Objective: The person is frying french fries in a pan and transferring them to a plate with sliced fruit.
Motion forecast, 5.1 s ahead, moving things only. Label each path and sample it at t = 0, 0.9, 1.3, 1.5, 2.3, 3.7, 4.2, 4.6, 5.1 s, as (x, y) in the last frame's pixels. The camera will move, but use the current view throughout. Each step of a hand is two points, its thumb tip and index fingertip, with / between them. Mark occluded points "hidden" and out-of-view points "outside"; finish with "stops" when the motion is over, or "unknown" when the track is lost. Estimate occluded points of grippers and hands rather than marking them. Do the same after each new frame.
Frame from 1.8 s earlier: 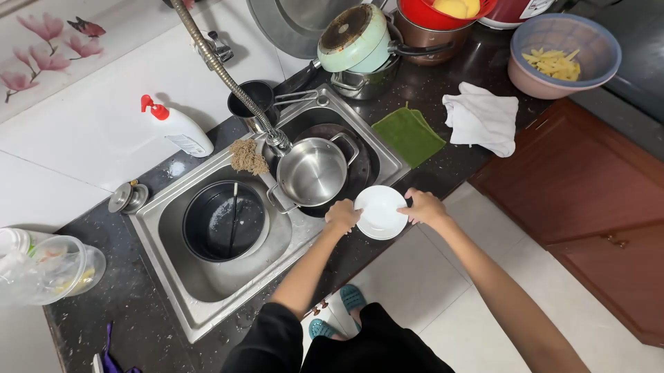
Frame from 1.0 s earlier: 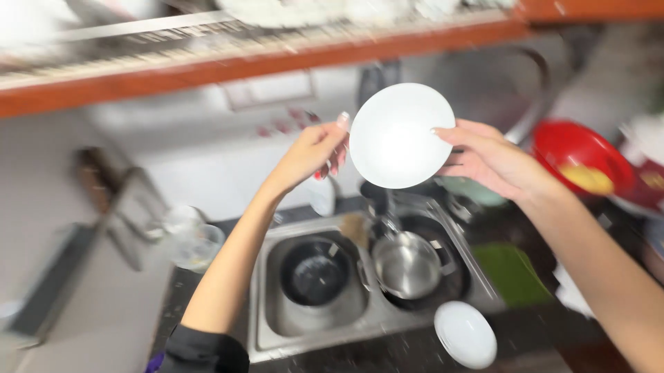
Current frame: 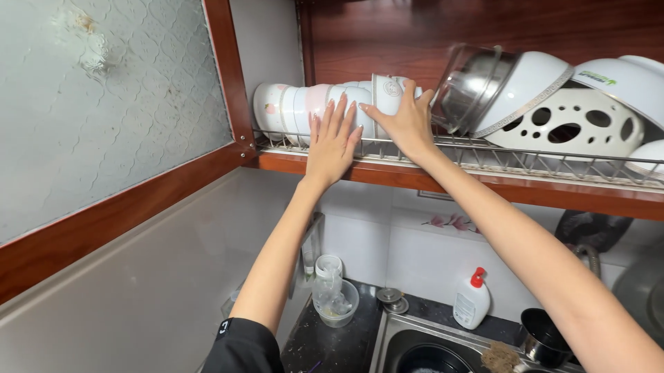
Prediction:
white ceramic bowl: (394, 97) (461, 39) stops
white ceramic bowl: outside outside outside outside outside (484, 67) (423, 96) (399, 68) (399, 68)
left hand: (359, 133)/(353, 105) (414, 170)/(408, 153) outside outside outside (398, 119)/(395, 93) (403, 120)/(395, 93) (396, 126)/(392, 101) (590, 287)/(593, 279)
right hand: (362, 109)/(406, 81) (515, 197)/(534, 165) outside outside outside (447, 93)/(500, 51) (405, 115)/(433, 74) (425, 125)/(445, 73) outside

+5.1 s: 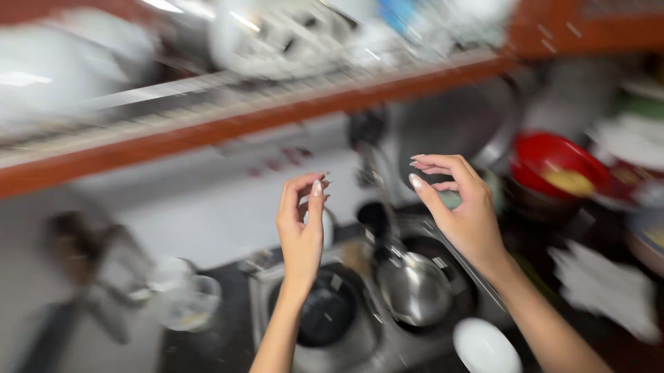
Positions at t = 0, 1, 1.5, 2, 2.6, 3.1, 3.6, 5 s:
white ceramic bowl: (486, 348) (488, 328) (354, 187) (98, 60) (102, 23) (101, 47) (83, 48) hidden
left hand: (319, 186)/(322, 178) (456, 312)/(461, 322) (310, 188)/(326, 199) (80, 99)/(116, 107) (94, 73)/(68, 42) (91, 76)/(68, 46) (217, 105)/(223, 92) outside
right hand: (415, 182)/(418, 159) (510, 340)/(508, 336) (398, 198)/(387, 185) (198, 57)/(189, 38) (106, 50)/outside (109, 76)/(122, 23) (290, 108)/(289, 93) outside

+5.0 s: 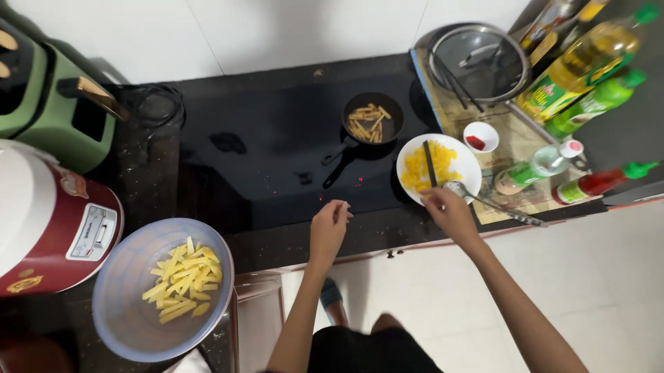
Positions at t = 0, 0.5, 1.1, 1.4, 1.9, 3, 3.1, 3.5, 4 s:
small black frying pan: (371, 120) (371, 120) (371, 120) (371, 120) (371, 120) (371, 120) (371, 120) (371, 120) (399, 140)
pair of black chopsticks: (430, 166) (430, 166) (430, 166) (430, 166) (481, 147) (437, 137) (428, 130) (400, 127) (418, 124)
left hand: (345, 206)/(347, 206) (363, 201)/(351, 185) (370, 188)/(366, 188) (376, 181)/(375, 188) (378, 177)/(378, 184) (363, 162)/(366, 167) (364, 162)/(367, 167) (356, 161)/(357, 165) (370, 180)/(358, 173)
right hand: (422, 203)/(421, 192) (431, 190)/(428, 184) (478, 226)/(461, 210) (460, 229)/(438, 220) (501, 143)/(500, 144) (467, 139)/(453, 152) (451, 138)/(444, 147) (414, 142)/(411, 147) (440, 136)/(437, 149)

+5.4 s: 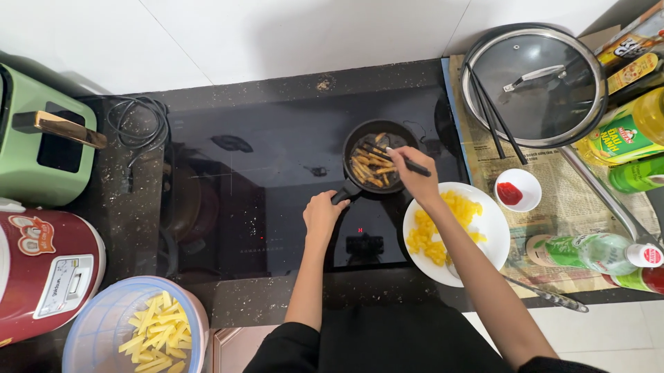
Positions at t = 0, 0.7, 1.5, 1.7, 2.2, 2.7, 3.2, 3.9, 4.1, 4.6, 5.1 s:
small black frying pan: (381, 156) (382, 158) (379, 159) (379, 158) (377, 160) (378, 161) (380, 162) (381, 166) (377, 170) (368, 174) (366, 170)
pair of black chopsticks: (399, 160) (417, 164) (440, 171) (421, 171) (437, 164) (429, 178) (418, 184) (415, 184) (423, 185) (421, 171) (441, 164)
left hand: (348, 203)/(336, 196) (349, 202)/(336, 193) (348, 201)/(335, 193) (349, 201)/(336, 192) (347, 200)/(334, 191) (349, 200)/(337, 191) (348, 199)/(335, 190) (348, 199)/(332, 201) (346, 204)/(328, 208) stops
right hand: (391, 151)/(393, 155) (426, 148)/(417, 158) (433, 153)/(423, 167) (419, 157)/(415, 171) (442, 148)/(432, 161) (422, 169)/(417, 181) (414, 176)/(418, 183) (416, 177)/(421, 186) (423, 174)/(427, 184) (430, 163)/(425, 175) (478, 160)/(455, 167)

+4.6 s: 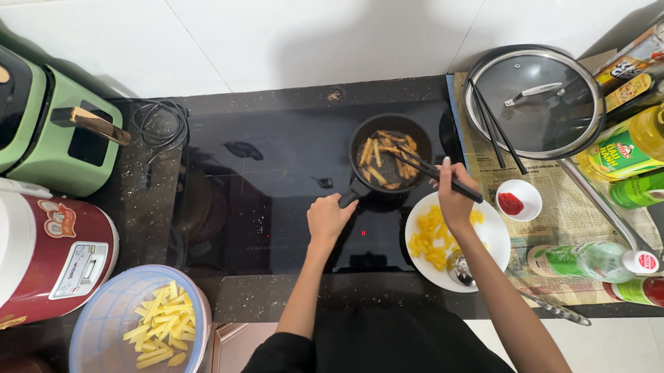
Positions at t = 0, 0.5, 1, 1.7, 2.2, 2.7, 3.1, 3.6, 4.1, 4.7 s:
small black frying pan: (390, 153) (389, 151) (396, 155) (399, 155) (400, 153) (393, 151) (389, 153) (396, 157) (407, 160) (406, 160)
pair of black chopsticks: (434, 172) (453, 166) (481, 178) (511, 209) (511, 238) (515, 240) (498, 240) (476, 207) (446, 213) (446, 206)
bunch of fried potato sticks: hidden (395, 136) (422, 143) (460, 164) (492, 218) (490, 228) stops
left hand: (356, 202)/(338, 206) (356, 200)/(338, 206) (362, 202)/(345, 207) (362, 201)/(344, 199) (363, 198)/(346, 199) (356, 197)/(338, 190) (352, 199)/(334, 193) (359, 201)/(341, 197) (370, 203)/(353, 203) (371, 204)/(354, 206)
right hand: (443, 162)/(437, 175) (490, 160)/(468, 168) (514, 174)/(491, 178) (547, 213)/(523, 214) (531, 234)/(518, 240) (519, 229)/(514, 230) (503, 226)/(500, 234) (490, 200)/(473, 202) (450, 195)/(440, 201) (458, 195)/(451, 207)

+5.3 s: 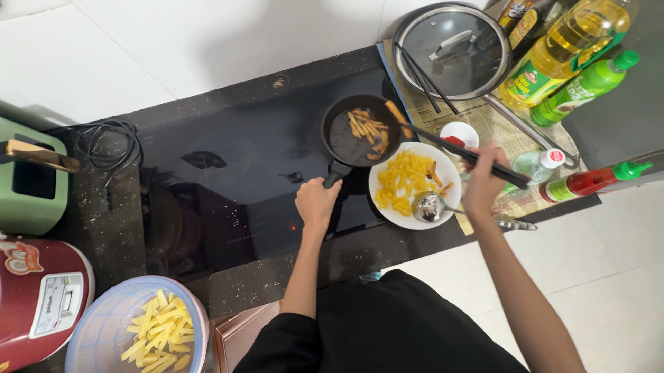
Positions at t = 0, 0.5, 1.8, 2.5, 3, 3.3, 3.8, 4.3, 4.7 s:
pair of black chopsticks: (465, 154) (476, 197) (407, 164) (487, 172) (477, 168) (428, 160) (418, 153) (484, 155) (483, 184)
right hand: (493, 144)/(470, 153) (486, 185)/(478, 193) (412, 149)/(411, 166) (513, 162)/(492, 174) (497, 158)/(476, 165) (430, 146)/(418, 153) (424, 137)/(420, 151) (523, 147)/(496, 157) (492, 169)/(479, 178)

